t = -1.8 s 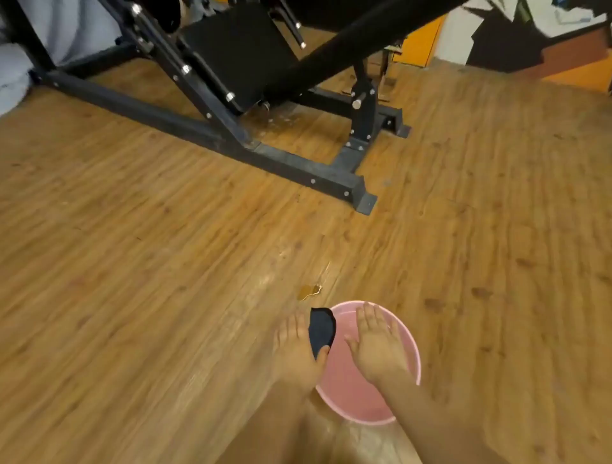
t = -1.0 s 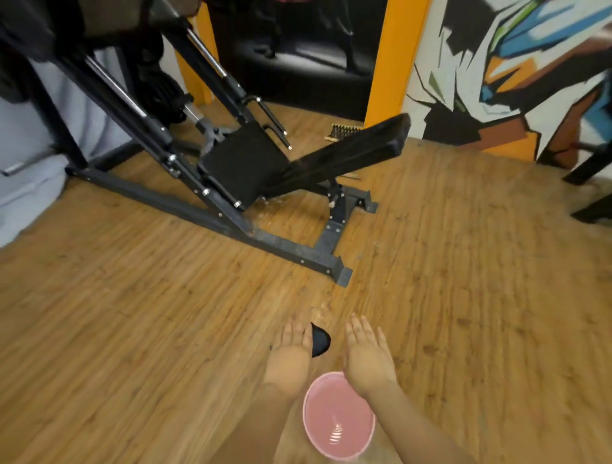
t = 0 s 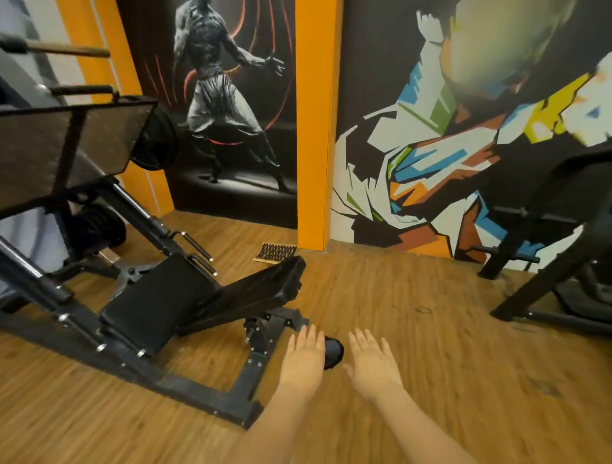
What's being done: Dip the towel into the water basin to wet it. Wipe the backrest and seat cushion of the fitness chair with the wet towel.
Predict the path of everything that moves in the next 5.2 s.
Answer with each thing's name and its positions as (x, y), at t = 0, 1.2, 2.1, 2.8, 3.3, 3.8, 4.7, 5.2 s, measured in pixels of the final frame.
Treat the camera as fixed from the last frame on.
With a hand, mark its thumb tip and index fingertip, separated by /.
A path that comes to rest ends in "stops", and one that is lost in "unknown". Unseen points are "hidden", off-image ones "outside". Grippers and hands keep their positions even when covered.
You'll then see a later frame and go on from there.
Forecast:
dark gray-blue towel: (331, 352) (287, 223) (276, 256) (293, 257) (296, 256) (295, 257) (293, 266) (283, 278)
left hand: (311, 348)/(319, 317) (282, 227)/(273, 217) (281, 256)/(270, 260) (296, 257)/(293, 259) (295, 257)/(302, 255) (292, 259)/(303, 262) (286, 263)/(301, 258) (287, 264)/(302, 258)
right hand: (343, 354)/(350, 323) (292, 219)/(285, 212) (267, 253)/(257, 260) (292, 253)/(289, 253) (296, 254)/(294, 258) (293, 258)/(297, 257) (289, 269)/(296, 264) (274, 280)/(284, 278)

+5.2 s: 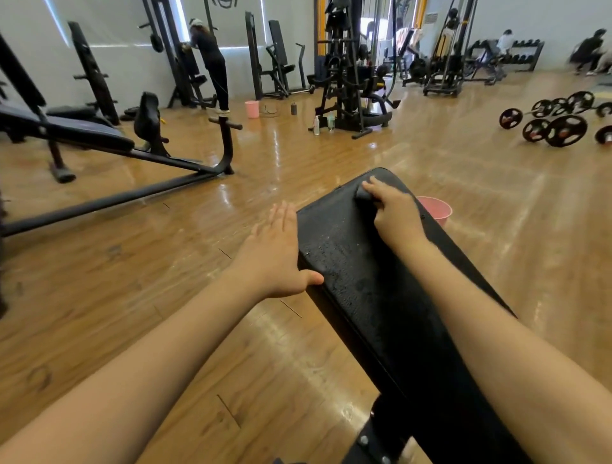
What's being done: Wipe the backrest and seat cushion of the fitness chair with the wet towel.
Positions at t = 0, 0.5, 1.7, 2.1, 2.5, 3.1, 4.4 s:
dark gray-blue towel: (365, 192) (320, 239) (349, 235) (327, 256) (405, 211) (413, 229) (345, 272)
left hand: (324, 274)/(293, 198) (338, 286)/(284, 209) (342, 286)/(282, 211) (342, 301)/(283, 210) (343, 299)/(283, 211) (344, 298)/(283, 211) (343, 297)/(286, 217)
right hand: (386, 209)/(366, 180) (339, 256)/(310, 220) (372, 256)/(349, 222) (340, 284)/(319, 248) (429, 231)/(404, 199) (422, 247)/(415, 219) (361, 284)/(334, 261)

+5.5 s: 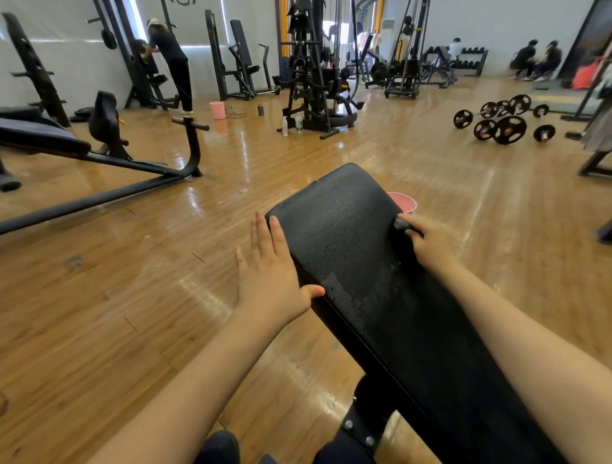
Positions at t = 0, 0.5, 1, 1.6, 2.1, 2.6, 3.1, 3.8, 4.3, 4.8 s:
dark gray-blue towel: (402, 224) (354, 257) (333, 288) (365, 283) (386, 208) (394, 207) (424, 244) (430, 240) (416, 256) (373, 322)
left hand: (324, 282)/(268, 211) (346, 304)/(282, 228) (348, 308)/(284, 227) (348, 305)/(289, 233) (346, 302)/(291, 238) (348, 302)/(293, 238) (346, 300)/(292, 238) (345, 302)/(295, 238) (367, 332)/(310, 255) (364, 332)/(311, 253)
right hand: (409, 233)/(399, 213) (361, 274)/(349, 246) (342, 300)/(323, 275) (379, 295)/(357, 273) (392, 219)/(385, 195) (403, 218)/(392, 197) (435, 255)/(424, 233) (439, 254)/(429, 235) (419, 266)/(415, 243) (380, 337)/(363, 302)

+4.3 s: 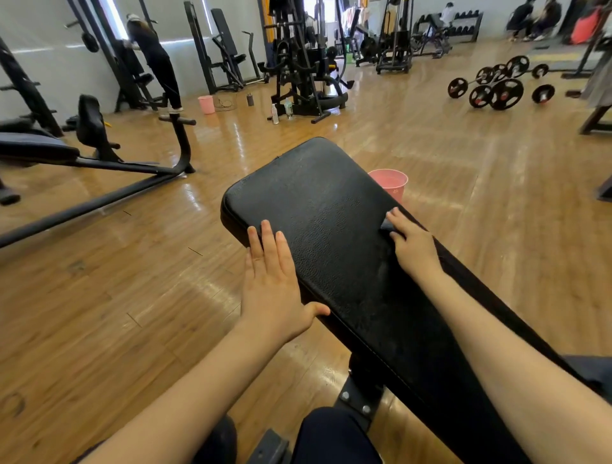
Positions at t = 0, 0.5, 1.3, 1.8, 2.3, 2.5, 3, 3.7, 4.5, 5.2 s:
dark gray-blue towel: (389, 224) (339, 288) (339, 304) (357, 322) (367, 308) (407, 267) (426, 236) (389, 324) (388, 339) (399, 280)
left hand: (334, 299)/(270, 228) (331, 299)/(272, 226) (327, 305)/(274, 230) (338, 322)/(300, 253) (342, 347)/(306, 274) (368, 328)/(308, 275) (380, 336)/(315, 269) (381, 333)/(317, 265) (366, 355)/(321, 269) (369, 347)/(321, 269)
right hand: (392, 234)/(388, 211) (346, 302)/(329, 271) (345, 320)/(330, 286) (367, 335)/(351, 298) (384, 325)/(361, 290) (417, 281)/(403, 251) (436, 251)/(424, 228) (400, 337)/(383, 301) (394, 350)/(381, 313) (403, 293)/(395, 266)

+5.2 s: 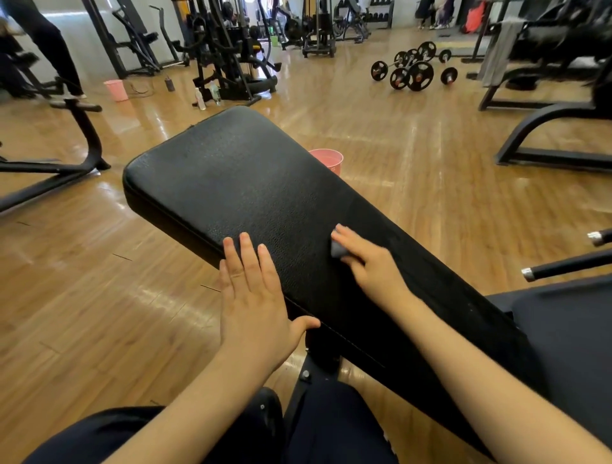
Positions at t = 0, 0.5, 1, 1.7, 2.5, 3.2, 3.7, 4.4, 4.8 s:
dark gray-blue towel: (339, 246) (315, 279) (302, 240) (338, 282) (347, 324) (371, 316) (373, 325) (389, 278) (363, 209)
left hand: (317, 317)/(256, 244) (315, 322)/(258, 242) (315, 320)/(256, 241) (318, 314)/(256, 239) (318, 312)/(252, 238) (346, 338)/(300, 260) (343, 336)/(303, 260) (346, 335)/(305, 260) (351, 328)/(308, 257)
right hand: (344, 258)/(334, 232) (320, 297)/(305, 258) (306, 254)/(296, 223) (341, 299)/(332, 261) (344, 338)/(340, 298) (380, 329)/(367, 295) (372, 340)/(368, 302) (388, 285)/(386, 259) (363, 218)/(357, 204)

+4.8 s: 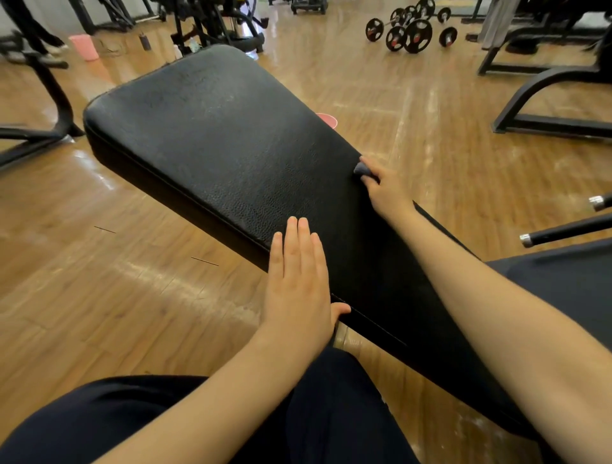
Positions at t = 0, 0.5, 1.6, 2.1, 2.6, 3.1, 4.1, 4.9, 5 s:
dark gray-blue towel: (363, 169) (371, 180) (406, 203) (401, 284) (367, 291) (381, 257) (411, 328) (429, 272) (427, 274)
left hand: (353, 293)/(308, 218) (338, 310)/(299, 234) (341, 311)/(306, 232) (352, 286)/(313, 214) (352, 292)/(315, 216) (358, 309)/(316, 218) (385, 333)/(352, 249) stops
right hand: (364, 179)/(357, 164) (370, 187)/(363, 170) (400, 210)/(402, 191) (401, 298)/(397, 262) (368, 305)/(361, 267) (386, 269)/(374, 237) (419, 345)/(403, 307) (425, 274)/(426, 253) (423, 278)/(429, 254)

